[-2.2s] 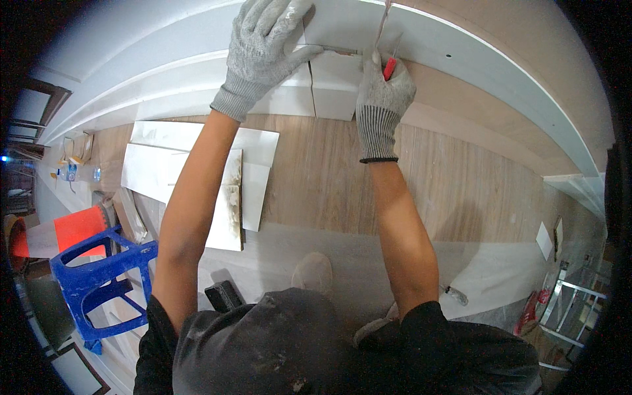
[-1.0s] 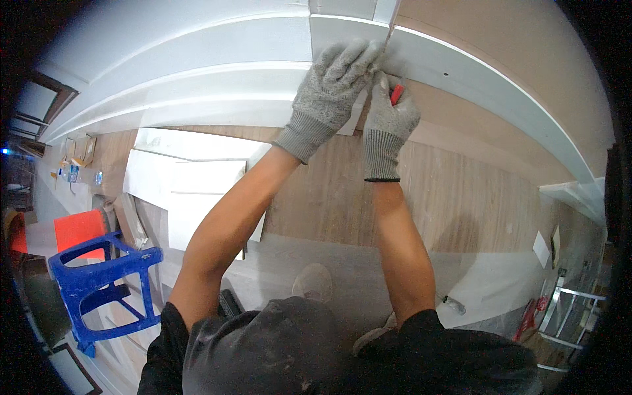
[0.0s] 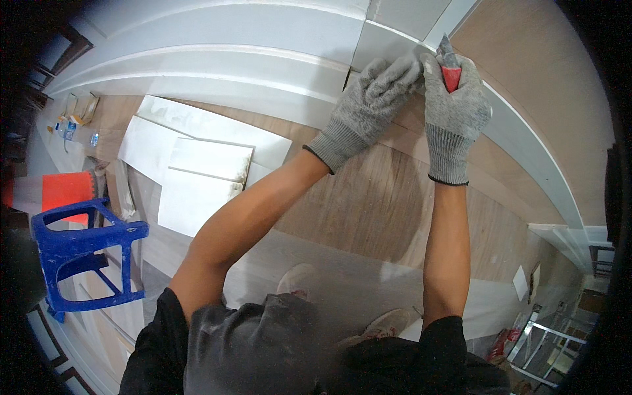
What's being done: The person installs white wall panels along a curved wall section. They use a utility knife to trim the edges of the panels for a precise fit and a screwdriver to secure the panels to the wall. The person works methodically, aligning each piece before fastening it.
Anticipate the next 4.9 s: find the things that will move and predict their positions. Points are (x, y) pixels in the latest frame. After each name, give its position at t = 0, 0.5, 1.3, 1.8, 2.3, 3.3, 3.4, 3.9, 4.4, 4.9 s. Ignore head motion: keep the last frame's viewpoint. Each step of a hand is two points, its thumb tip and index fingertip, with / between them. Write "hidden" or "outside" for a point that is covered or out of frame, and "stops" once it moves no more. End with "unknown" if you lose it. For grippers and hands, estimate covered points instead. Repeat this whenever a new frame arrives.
red utility knife: (451, 77) (418, 162) (366, 215) (367, 215) (364, 218) (364, 218) (364, 218) (374, 226) stops
small square white panel: (383, 49) (389, 53) (386, 54) (388, 54) (389, 54) (383, 53) (383, 52) (370, 49) (377, 42) (380, 36)
left hand: (399, 105)/(417, 83) (393, 103)/(409, 84) (389, 102)/(416, 76) (391, 101)/(413, 79) (394, 102)/(415, 78) (390, 101)/(409, 79) (389, 101)/(409, 78) (383, 97)/(411, 73) (390, 94)/(418, 75) (372, 88)/(405, 69)
right hand: (426, 62)/(445, 65) (405, 150)/(409, 156) (368, 221)/(369, 205) (367, 221)/(371, 211) (364, 229)/(373, 221) (363, 228)/(373, 224) (363, 228)/(373, 224) (385, 222)/(392, 217) (398, 229)/(402, 225) (369, 157)/(368, 148)

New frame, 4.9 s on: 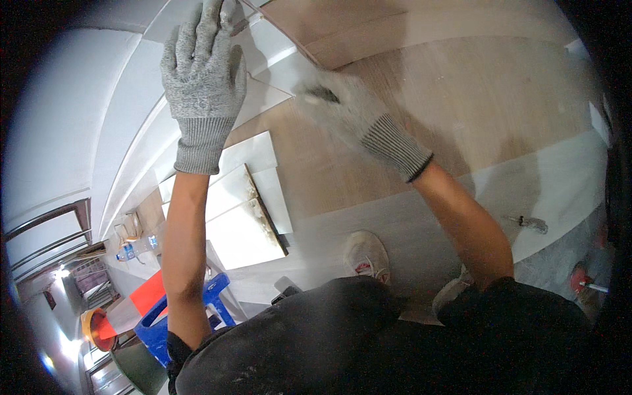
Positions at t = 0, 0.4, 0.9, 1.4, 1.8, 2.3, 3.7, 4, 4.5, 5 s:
red utility knife: (394, 156) (394, 156) (394, 156) (394, 156) (394, 156) (394, 156) (388, 150) (374, 96) (286, 29) (283, 23)
small square white panel: (181, 20) hidden hidden hidden hidden hidden (212, 145) (310, 146) (275, 174) (275, 174)
left hand: (240, 47)/(233, 5) (204, 49)/(217, 13) (192, 43)/(220, 10) (185, 44)/(212, 13) (180, 46)/(207, 13) (180, 51)/(204, 20) (254, 113)/(239, 73) (332, 160)/(325, 130) (327, 103)/(326, 78) (257, 35)/(293, 13)
right hand: (303, 102)/(307, 90) (234, 53)/(238, 47) (208, 64)/(221, 50) (209, 56)/(216, 48) (201, 49)/(214, 51) (218, 41)/(224, 57) (386, 157)/(385, 141) (370, 119)/(367, 94) (290, 43)/(313, 37) (290, 37)/(314, 33)

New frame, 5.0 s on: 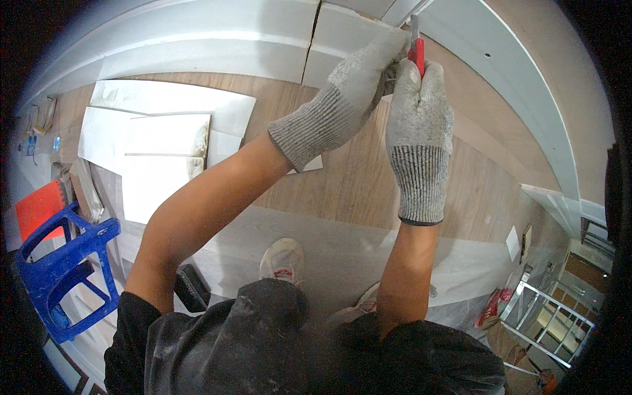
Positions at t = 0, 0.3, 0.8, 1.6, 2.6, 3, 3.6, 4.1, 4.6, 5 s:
red utility knife: (417, 57) (417, 55) (404, 49) (414, 47) (419, 48) (412, 42) (418, 44) (410, 51) (418, 50) (416, 47)
left hand: (396, 44)/(414, 49) (380, 26)/(411, 41) (415, 61)/(424, 67) (419, 51)/(427, 66) (419, 64)/(433, 64) (408, 62)/(417, 59) (423, 46)/(425, 63) (416, 62)/(413, 70) (425, 71)/(426, 65) (424, 46)/(432, 58)
right hand: (407, 67)/(412, 76) (406, 61)/(411, 81) (394, 71)/(396, 80) (402, 62)/(408, 70) (403, 62)/(408, 72) (397, 58)/(401, 68) (404, 58)/(408, 72) (394, 60)/(402, 74) (403, 64)/(412, 71) (392, 63)/(410, 67)

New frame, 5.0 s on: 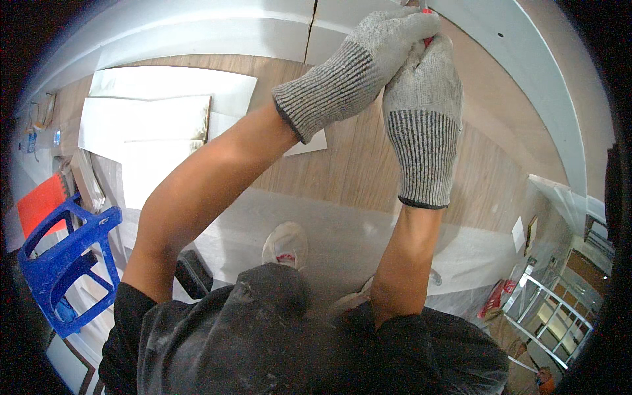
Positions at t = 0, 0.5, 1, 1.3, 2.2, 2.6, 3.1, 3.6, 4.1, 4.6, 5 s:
red utility knife: (427, 22) (399, 62) (431, 23) (426, 24) (427, 25) (429, 25) (426, 72) (441, 136) (432, 170) (380, 193) (361, 206)
left hand: (435, 22)/(443, 37) (411, 58)/(408, 65) (431, 32)/(432, 44) (428, 24)/(426, 37) (439, 28)/(439, 31) (436, 28)/(441, 39) (397, 57)/(397, 28) (403, 66)/(420, 39) (364, 142)/(367, 122) (353, 195)/(348, 182) (349, 212)/(339, 202)
right hand: (402, 38)/(421, 45) (386, 65)/(397, 64) (405, 38)/(421, 45) (394, 37)/(417, 47) (403, 43)/(422, 41) (399, 38)/(420, 45) (411, 81)/(423, 75) (427, 139)/(432, 133) (409, 158)/(404, 153) (386, 215)/(393, 197) (428, 271)/(432, 261)

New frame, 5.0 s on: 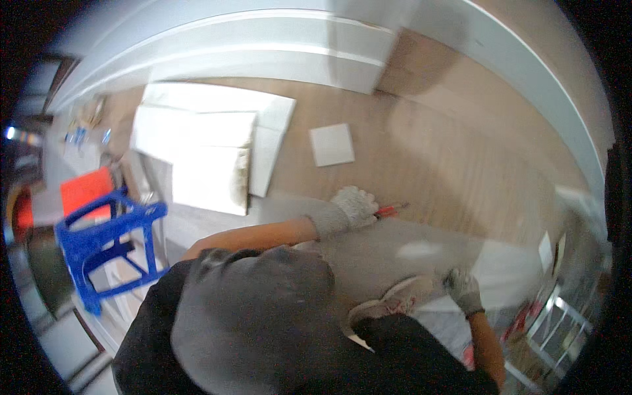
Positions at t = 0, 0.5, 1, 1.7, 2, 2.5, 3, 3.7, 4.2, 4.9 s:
red utility knife: (383, 211) (369, 215) stops
black-handled screwdriver: (449, 280) (494, 254) (482, 220) (485, 222) (460, 233) (332, 190) (353, 192) (342, 180) (387, 154) (365, 150)
small metal screw: hidden hidden hidden hidden hidden (273, 141) (291, 134) (307, 125) (380, 98) (409, 74)
left hand: (375, 220)/(366, 211) (265, 210)/(267, 201) (230, 266)/(222, 259) (206, 255)/(212, 257) (204, 216)/(210, 212) (252, 139)/(264, 136) (272, 130)/(286, 124) (293, 116)/(303, 97) (306, 125)/(300, 110) (319, 155)/(310, 135)
right hand: (451, 283)/(455, 272) (494, 257)/(492, 248) (490, 233)/(488, 223) (491, 230)/(491, 225) (464, 247)/(460, 231) (342, 216)/(342, 172) (358, 213)/(363, 170) (352, 195)/(347, 166) (370, 157)/(369, 151) (358, 155)/(365, 143)

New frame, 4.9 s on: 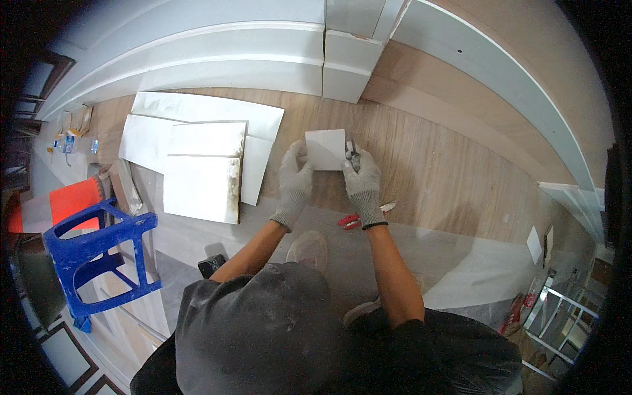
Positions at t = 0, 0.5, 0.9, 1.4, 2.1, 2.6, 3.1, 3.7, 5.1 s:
small square white panel: (326, 150) (350, 90) (349, 61) (369, 12) (374, 9) (368, 9) (366, 7) (367, 36) (370, 20)
black-handled screwdriver: (353, 156) (399, 115) (406, 94) (424, 45) (421, 42) (420, 39) (421, 61) (404, 90) (396, 102)
small metal screw: (395, 82) (420, 62) (428, 30) outside hidden hidden (446, 6) hidden (441, 74)
left hand: (308, 162)/(299, 143) (320, 109)/(296, 77) (339, 105)/(313, 62) (365, 60)/(363, 23) (372, 37)/(380, 3) (383, 39)/(390, 5) (381, 32)/(391, 2) (370, 33)/outside (366, 36)/(382, 24)
right hand: (346, 161)/(352, 150) (377, 113)/(384, 104) (380, 83)/(388, 77) (397, 35)/(409, 36) (396, 27)/(407, 31) (393, 21)/(409, 30) (395, 45)/(407, 48) (391, 81)/(386, 77) (384, 96)/(381, 93)

